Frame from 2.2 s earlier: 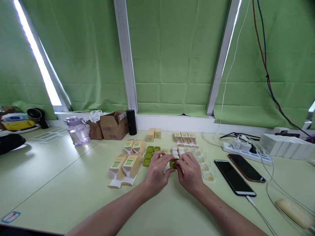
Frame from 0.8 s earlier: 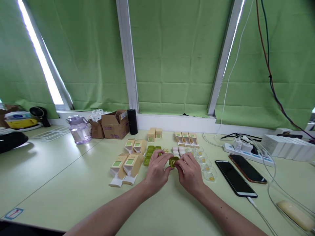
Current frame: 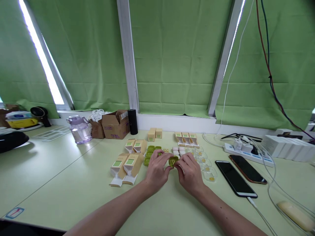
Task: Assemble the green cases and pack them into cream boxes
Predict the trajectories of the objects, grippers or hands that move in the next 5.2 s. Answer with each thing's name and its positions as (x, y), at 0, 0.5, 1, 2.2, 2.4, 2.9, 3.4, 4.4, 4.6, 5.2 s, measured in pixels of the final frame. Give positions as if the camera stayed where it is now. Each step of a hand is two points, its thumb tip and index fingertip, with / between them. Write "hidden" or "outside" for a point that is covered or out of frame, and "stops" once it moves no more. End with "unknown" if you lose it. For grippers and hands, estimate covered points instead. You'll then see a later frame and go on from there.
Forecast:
green plastic case: (173, 161) (162, 151) (157, 148) (158, 146) (159, 147) (154, 141) (156, 161) (156, 170) stops
small yellow insert: (174, 165) (172, 166) (167, 163) stops
left hand: (169, 164)/(174, 155) (162, 154)/(162, 145) (158, 150)/(156, 143) (157, 145)/(158, 150) (157, 145)/(158, 150) (155, 140)/(153, 146) (157, 164)/(156, 169) (154, 175)/(150, 182) (153, 175)/(151, 181) (152, 174)/(152, 178)
right hand: (178, 163)/(176, 168) (177, 165)/(173, 168) (171, 163)/(169, 165) (169, 167)/(169, 167) (167, 177)/(168, 180) (169, 180)/(169, 184) stops

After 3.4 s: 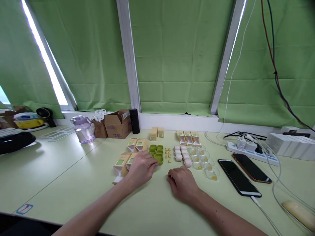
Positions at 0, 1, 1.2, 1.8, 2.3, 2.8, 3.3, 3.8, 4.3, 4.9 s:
green plastic case: (158, 160) (158, 169) (158, 169) (158, 169) (157, 169) (157, 169) (157, 169) (157, 169) (157, 169) hidden
cream box with green label: (160, 132) (160, 132) (160, 132) (160, 132) (160, 132) (160, 132) (162, 133) (163, 135) (169, 136) (177, 172)
left hand: (159, 163)/(158, 168) (156, 173)/(152, 180) (155, 173)/(153, 180) (154, 173)/(154, 176) (155, 163)/(155, 162) (157, 138)/(160, 129) (160, 137)/(161, 129) (164, 136)/(163, 131) (168, 135)/(169, 129) (173, 175)/(178, 163)
right hand: (171, 178)/(171, 182) (172, 178)/(172, 182) (172, 178)/(172, 182) (171, 178)/(171, 182) (171, 178)/(171, 182) (171, 179)/(170, 181) (170, 179)/(169, 181) (170, 179)/(170, 181) (180, 163)/(179, 166) (187, 156)/(187, 159)

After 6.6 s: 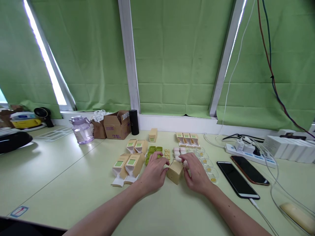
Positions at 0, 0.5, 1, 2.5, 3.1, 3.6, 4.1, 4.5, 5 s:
cream box with green label: (175, 171) (176, 172) (177, 172) (173, 160) stops
left hand: (165, 169)/(169, 167) (166, 172)/(170, 163) (172, 180)/(172, 162) (167, 166)/(172, 160) (168, 166)/(174, 162) (169, 167)/(174, 161) (169, 168)/(175, 161) (168, 167)/(174, 161) (167, 167)/(173, 159)
right hand: (186, 169)/(179, 159) (185, 166)/(179, 158) (186, 164)/(181, 156) (177, 168)/(177, 152) (177, 170)/(176, 154) (177, 170)/(176, 155) (177, 170)/(176, 155) (177, 171)/(177, 155) (181, 168)/(180, 154)

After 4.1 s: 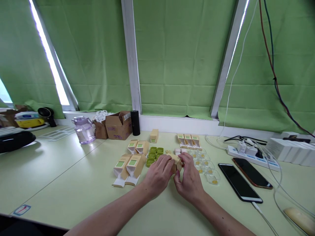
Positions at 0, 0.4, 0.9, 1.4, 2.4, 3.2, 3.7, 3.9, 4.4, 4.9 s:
left hand: (171, 169)/(176, 163) (170, 169)/(175, 162) (168, 168)/(174, 161) (169, 168)/(174, 160) (167, 168)/(171, 151) (166, 167)/(170, 152) (165, 168)/(170, 152) (165, 168)/(171, 152) (168, 169)/(175, 156) (166, 166)/(173, 153)
right hand: (178, 171)/(178, 157) (179, 172)/(178, 157) (183, 169)/(181, 155) (186, 162)/(189, 152) (191, 166)/(181, 157) (184, 165)/(177, 159) (180, 169)/(175, 161) (180, 170)/(174, 160) (179, 164)/(176, 164) (181, 160)/(181, 165)

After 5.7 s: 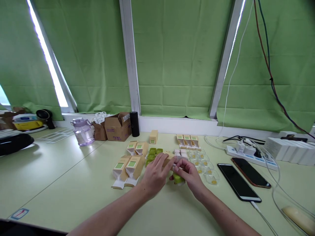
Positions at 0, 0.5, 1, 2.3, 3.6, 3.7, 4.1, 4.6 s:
cream box with green label: (168, 161) (167, 159) (162, 155) (162, 153) (172, 159) (174, 157) stops
clear plastic cover with yellow sticker: hidden (175, 163) (177, 174) (176, 178) stops
left hand: (165, 167)/(175, 158) (162, 163)/(173, 153) (159, 159)/(165, 147) (161, 154)/(160, 146) (165, 156)/(168, 152) (165, 156)/(169, 152) (170, 166)/(170, 153) (171, 166)/(170, 153)
right hand: (174, 167)/(178, 170) (177, 162)/(179, 166) (183, 181)/(179, 184) (175, 165)/(175, 168) (175, 164)/(173, 162) (178, 162)/(175, 160) (179, 159)/(177, 159) (178, 160)/(178, 161)

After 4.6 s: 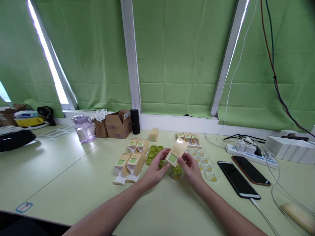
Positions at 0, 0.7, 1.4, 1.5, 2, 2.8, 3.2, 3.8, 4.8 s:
left hand: (171, 163)/(171, 150) (171, 163)/(170, 150) (171, 164)/(170, 150) (170, 165)/(170, 150) (170, 161)/(171, 150) (170, 167)/(171, 150) (171, 163)/(171, 152) (169, 160)/(170, 151) (171, 160)/(172, 159)

